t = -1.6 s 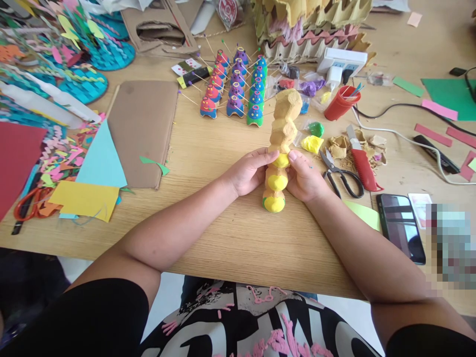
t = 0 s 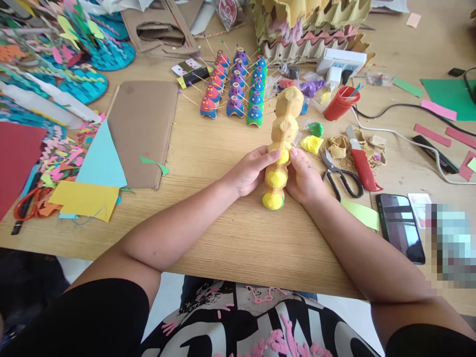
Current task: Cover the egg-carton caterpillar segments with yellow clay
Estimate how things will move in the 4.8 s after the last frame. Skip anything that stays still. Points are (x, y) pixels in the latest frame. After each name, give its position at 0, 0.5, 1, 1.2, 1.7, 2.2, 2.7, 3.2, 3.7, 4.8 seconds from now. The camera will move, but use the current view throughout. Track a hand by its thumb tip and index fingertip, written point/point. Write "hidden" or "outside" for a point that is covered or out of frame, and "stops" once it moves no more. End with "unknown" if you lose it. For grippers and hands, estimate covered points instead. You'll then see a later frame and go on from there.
left hand: (288, 146)/(282, 155) (295, 145)/(278, 159) (295, 145)/(280, 159) (286, 138)/(283, 157) (284, 142)/(279, 157) (285, 141)/(278, 157) (281, 142)/(280, 156) (279, 137)/(280, 153) (277, 145)/(276, 157) (278, 148)/(276, 158)

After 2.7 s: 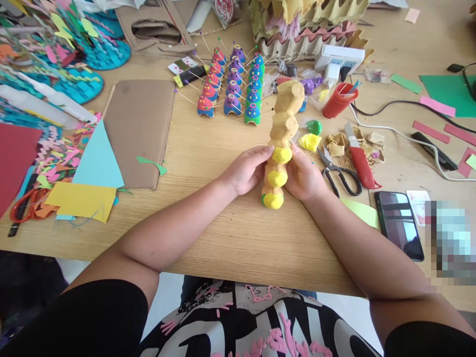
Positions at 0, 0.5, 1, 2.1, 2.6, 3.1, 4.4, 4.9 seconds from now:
left hand: (278, 140)/(278, 154) (277, 135)/(278, 151) (275, 143)/(274, 155) (276, 147)/(274, 156) (280, 146)/(278, 156) (279, 149)/(275, 157) (276, 130)/(279, 153) (278, 141)/(275, 153)
right hand: (288, 139)/(283, 151) (291, 137)/(280, 151) (288, 145)/(283, 158) (284, 149)/(283, 158) (287, 142)/(280, 156) (284, 143)/(282, 158) (288, 144)/(283, 157) (291, 147)/(285, 158)

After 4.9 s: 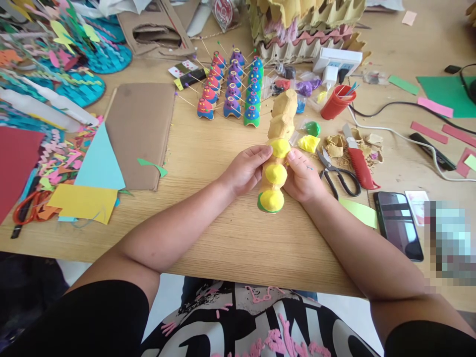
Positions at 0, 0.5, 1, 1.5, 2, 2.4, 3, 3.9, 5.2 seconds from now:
left hand: (277, 142)/(274, 155) (276, 140)/(275, 154) (281, 148)/(272, 156) (279, 147)/(271, 156) (283, 151)/(272, 155) (287, 155)/(272, 158) (281, 145)/(273, 155) (279, 144)/(267, 157) (276, 145)/(274, 158)
right hand: (289, 149)/(283, 159) (288, 150)/(283, 160) (281, 153)/(282, 157) (283, 152)/(283, 158) (285, 147)/(286, 160) (286, 148)/(286, 160) (286, 151)/(282, 157) (279, 158)/(279, 160) (289, 150)/(280, 158)

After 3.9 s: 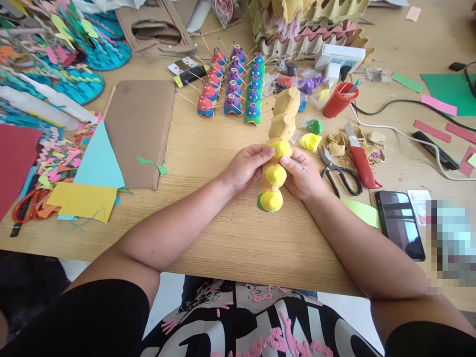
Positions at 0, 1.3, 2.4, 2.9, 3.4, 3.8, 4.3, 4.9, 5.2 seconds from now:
right hand: (280, 156)/(280, 159) (290, 148)/(281, 156) (289, 147)/(281, 156) (286, 146)/(279, 156) (288, 146)/(278, 159) (284, 147)/(278, 158) stops

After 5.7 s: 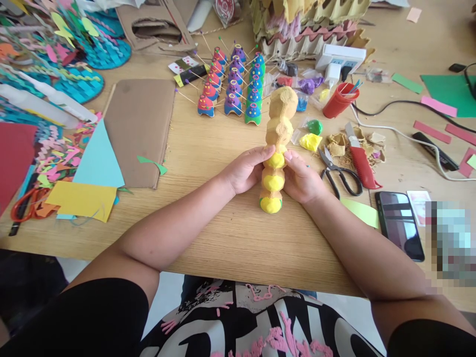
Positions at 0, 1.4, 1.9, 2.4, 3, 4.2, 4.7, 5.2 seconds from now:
left hand: (276, 140)/(276, 156) (286, 142)/(281, 156) (280, 136)/(279, 155) (281, 138)/(279, 152) (282, 142)/(273, 154) (288, 158)/(273, 161) (285, 155)/(274, 158) (282, 146)/(276, 153)
right hand: (283, 149)/(280, 159) (286, 142)/(278, 159) (284, 143)/(276, 157) (287, 143)/(280, 154) (279, 149)/(278, 158) (288, 147)/(285, 163) (293, 144)/(283, 159) (290, 147)/(284, 159)

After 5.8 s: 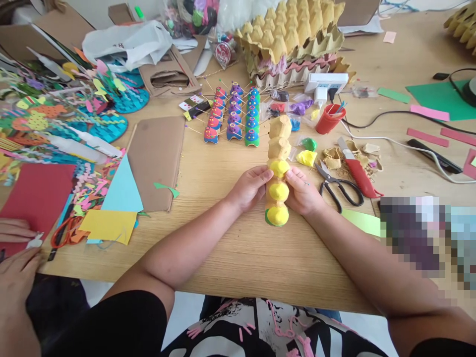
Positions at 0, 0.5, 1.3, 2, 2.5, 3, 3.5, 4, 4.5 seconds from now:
left hand: (276, 169)/(275, 173) (273, 164)/(272, 170) (271, 161)/(272, 171) (274, 166)/(271, 173) (273, 165)/(273, 173) (271, 159)/(273, 170) (271, 158)/(275, 169) (270, 158)/(276, 167) (274, 157)/(276, 169)
right hand: (285, 169)/(281, 175) (287, 169)/(280, 175) (287, 168)/(279, 174) (286, 169)/(285, 178) (282, 168)/(282, 179) (281, 171)/(282, 178) (280, 172)/(282, 178) (276, 175)/(276, 175) (279, 171)/(278, 173)

